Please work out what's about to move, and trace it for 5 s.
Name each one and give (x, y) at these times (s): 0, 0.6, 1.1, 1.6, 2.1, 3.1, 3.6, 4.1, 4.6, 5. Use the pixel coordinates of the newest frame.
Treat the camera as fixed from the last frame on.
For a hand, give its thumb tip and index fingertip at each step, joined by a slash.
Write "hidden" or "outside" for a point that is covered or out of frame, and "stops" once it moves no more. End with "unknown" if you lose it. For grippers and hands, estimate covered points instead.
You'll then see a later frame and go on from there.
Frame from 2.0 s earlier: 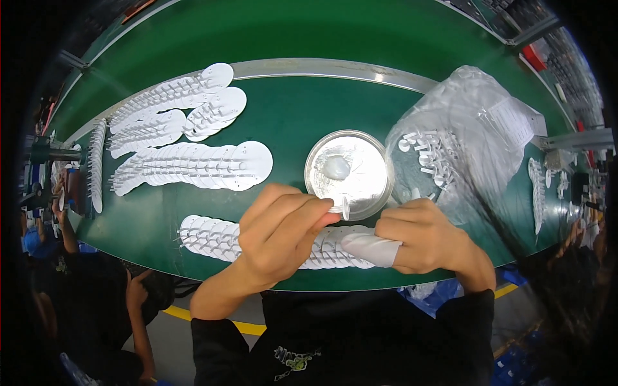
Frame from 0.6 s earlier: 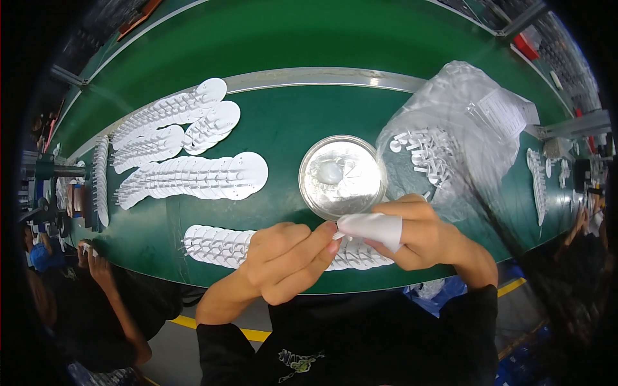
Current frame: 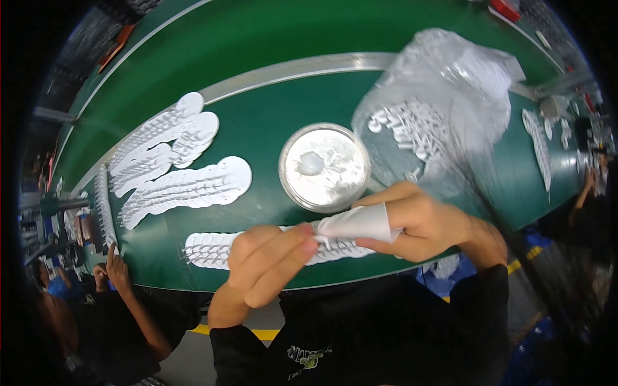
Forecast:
small white plastic gear with shaft: (324, 240) (342, 244) (347, 246) (356, 244) (354, 239) hidden hidden hidden hidden hidden
small white plastic gear with shaft: hidden hidden hidden hidden hidden (394, 139) (253, 204) (253, 200) (280, 197) (273, 194)
white wiping cloth: (359, 223) (443, 229) (421, 230) (423, 228) (426, 230) (488, 216) (341, 154) (342, 166) (346, 161) (305, 213)
left hand: (300, 245)/(307, 238) (329, 249)/(339, 240) (334, 253)/(347, 245) (333, 264)/(360, 247) (340, 250)/(351, 242) (378, 143)/(374, 136) (250, 222)/(229, 203) (247, 209)/(229, 201) (272, 200)/(259, 192) (269, 197)/(262, 191)
right hand: (360, 246)/(332, 231) (430, 235)/(432, 217) (420, 235)/(416, 217) (422, 235)/(419, 216) (428, 237)/(420, 220) (474, 220)/(474, 202) (351, 171)/(325, 151) (357, 183)/(332, 163) (336, 193)/(307, 170) (322, 214)/(281, 194)

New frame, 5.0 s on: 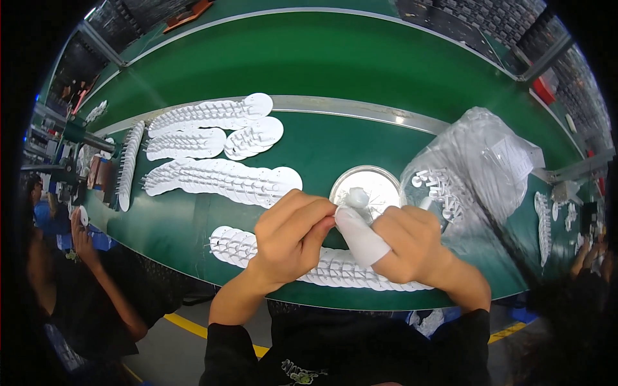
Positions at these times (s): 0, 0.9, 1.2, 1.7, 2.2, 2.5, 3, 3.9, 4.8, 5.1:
small white plastic gear with shaft: (338, 214) (355, 203) (353, 210) (332, 220) (323, 231) (313, 234) (330, 230) (315, 222) (339, 224) (337, 219)
white wiping cloth: (360, 237) (386, 226) (386, 220) (372, 224) (366, 226) (361, 268) (364, 244) (387, 216) (378, 205) (382, 214)
left hand: (331, 216)/(332, 208) (344, 212)/(345, 202) (347, 218)/(345, 207) (320, 216)/(325, 210) (323, 223)/(324, 218) (319, 224)/(317, 221) (333, 226)/(333, 216) (316, 224)/(318, 216) (320, 230)/(330, 218) (315, 229)/(328, 213)
right hand: (369, 243)/(349, 216) (389, 226)/(364, 206) (381, 223)/(364, 199) (375, 236)/(362, 213) (367, 240)/(356, 208) (368, 271)/(359, 256) (371, 258)/(366, 242) (388, 224)/(378, 209) (390, 214)/(370, 192) (394, 219)/(375, 202)

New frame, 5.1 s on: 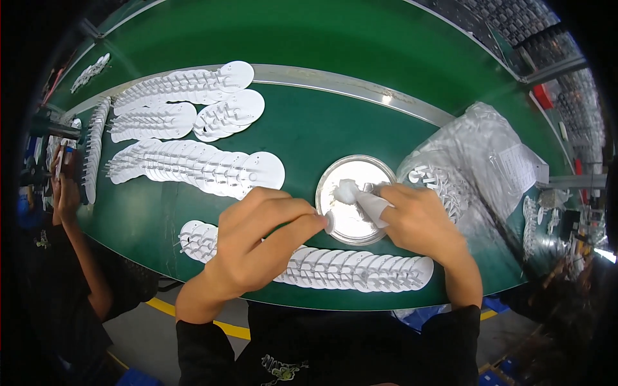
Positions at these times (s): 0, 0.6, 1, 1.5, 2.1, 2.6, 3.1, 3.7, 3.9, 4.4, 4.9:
small white plastic gear with shaft: (328, 222) (356, 247) (356, 248) (357, 249) (355, 253) (345, 236) (339, 231) (340, 232) (335, 227) (338, 236) (346, 253)
white wiping cloth: (374, 207) (393, 223) (390, 227) (391, 234) (389, 245) (366, 263) (369, 246) (377, 256) (363, 250) (383, 232) (380, 238)
left hand: (300, 232)/(319, 217) (328, 253)/(340, 238) (332, 252)/(343, 239) (343, 252)/(342, 238) (340, 247)/(337, 245) (333, 226)/(323, 238) (335, 223)/(318, 245) (326, 216)/(307, 253) (324, 210)/(305, 250) (326, 237)/(320, 224) (328, 253)/(330, 246)
right hand: (386, 214)/(367, 194) (383, 242)/(362, 231) (378, 244)/(359, 232) (374, 252)/(361, 236) (371, 255)/(357, 242) (372, 251)/(350, 250) (366, 239)/(346, 227) (373, 245)/(353, 236) (366, 242)/(344, 231) (370, 253)/(350, 229) (368, 254)/(348, 235)

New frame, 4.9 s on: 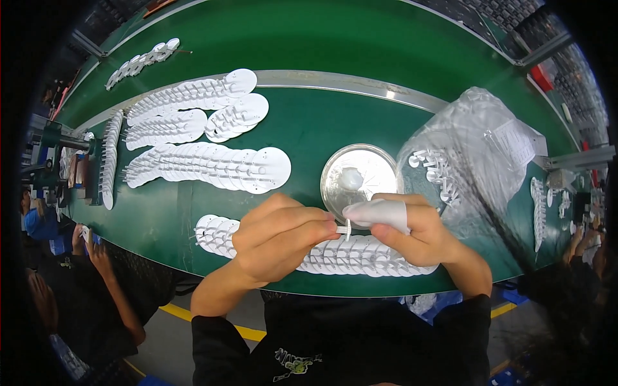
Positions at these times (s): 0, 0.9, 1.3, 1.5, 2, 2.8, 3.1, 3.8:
small white plastic gear with shaft: (348, 230) (362, 246) (364, 267) (364, 265) (379, 265) (369, 263) (351, 257) (364, 260)
white wiping cloth: (380, 214) (471, 249) (443, 264) (435, 262) stops
left hand: (332, 232)/(332, 222) (347, 245)/(358, 239) (346, 270)/(364, 267) (347, 268)/(362, 265) (358, 277)/(377, 268) (355, 266)/(367, 261) (340, 258)/(348, 250) (350, 263)/(364, 255)
right hand: (370, 231)/(348, 213) (452, 252)/(461, 232) (428, 276)/(444, 253) (423, 275)/(433, 254) stops

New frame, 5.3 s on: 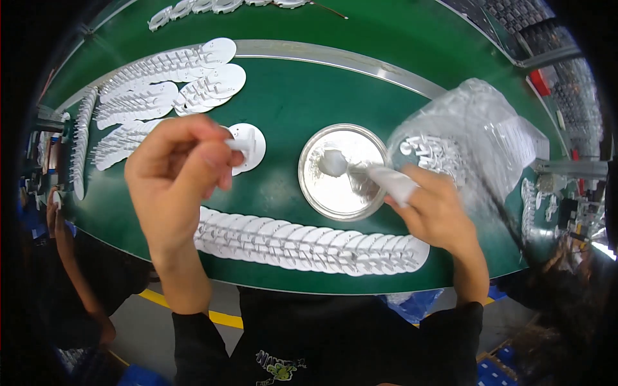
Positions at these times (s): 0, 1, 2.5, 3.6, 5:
small white plastic gear with shaft: (247, 146) (287, 170) (349, 218) (350, 225) (339, 213)
white wiping cloth: (393, 183) (367, 177) (390, 197) (388, 206) (374, 235)
left hand: (217, 151)/(215, 135) (263, 187)/(259, 160) (330, 222)/(329, 213) (335, 225)/(331, 209) (327, 191)/(299, 233)
right hand: (390, 201)/(379, 173) (370, 192)/(357, 164) (375, 217)/(352, 198) (373, 226)/(352, 207) (370, 222)/(347, 220)

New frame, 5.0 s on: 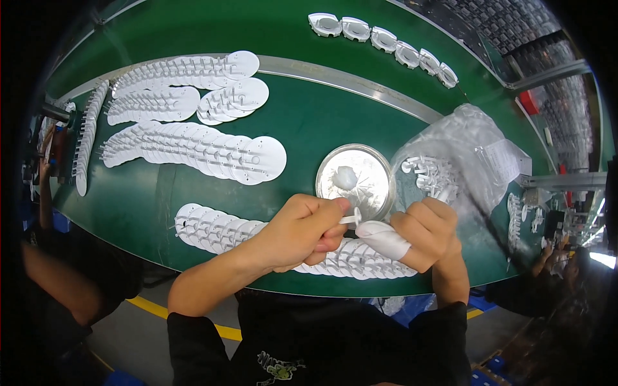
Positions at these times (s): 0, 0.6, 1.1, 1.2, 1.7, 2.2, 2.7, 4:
small white plastic gear with shaft: (356, 219) (344, 213) (340, 215) (339, 214) (342, 226) (341, 224) (325, 226) (349, 222)
white wiping cloth: (383, 239) (389, 228) (374, 232) (374, 230) (394, 248) (372, 253) (367, 236) (428, 277)
left hand: (346, 201)/(321, 236) (331, 191)/(318, 234) (329, 195)/(316, 236) (330, 194)/(316, 236) (327, 216)/(328, 229) (326, 218)/(334, 221) (319, 215)/(324, 217) (332, 223)/(336, 216)
right hand: (378, 229)/(363, 226) (374, 238)/(365, 214) (369, 237)/(354, 215) (368, 238)/(356, 214) (376, 245)/(371, 228) (371, 252)/(362, 232) (368, 249)/(365, 225) (423, 279)/(421, 275)

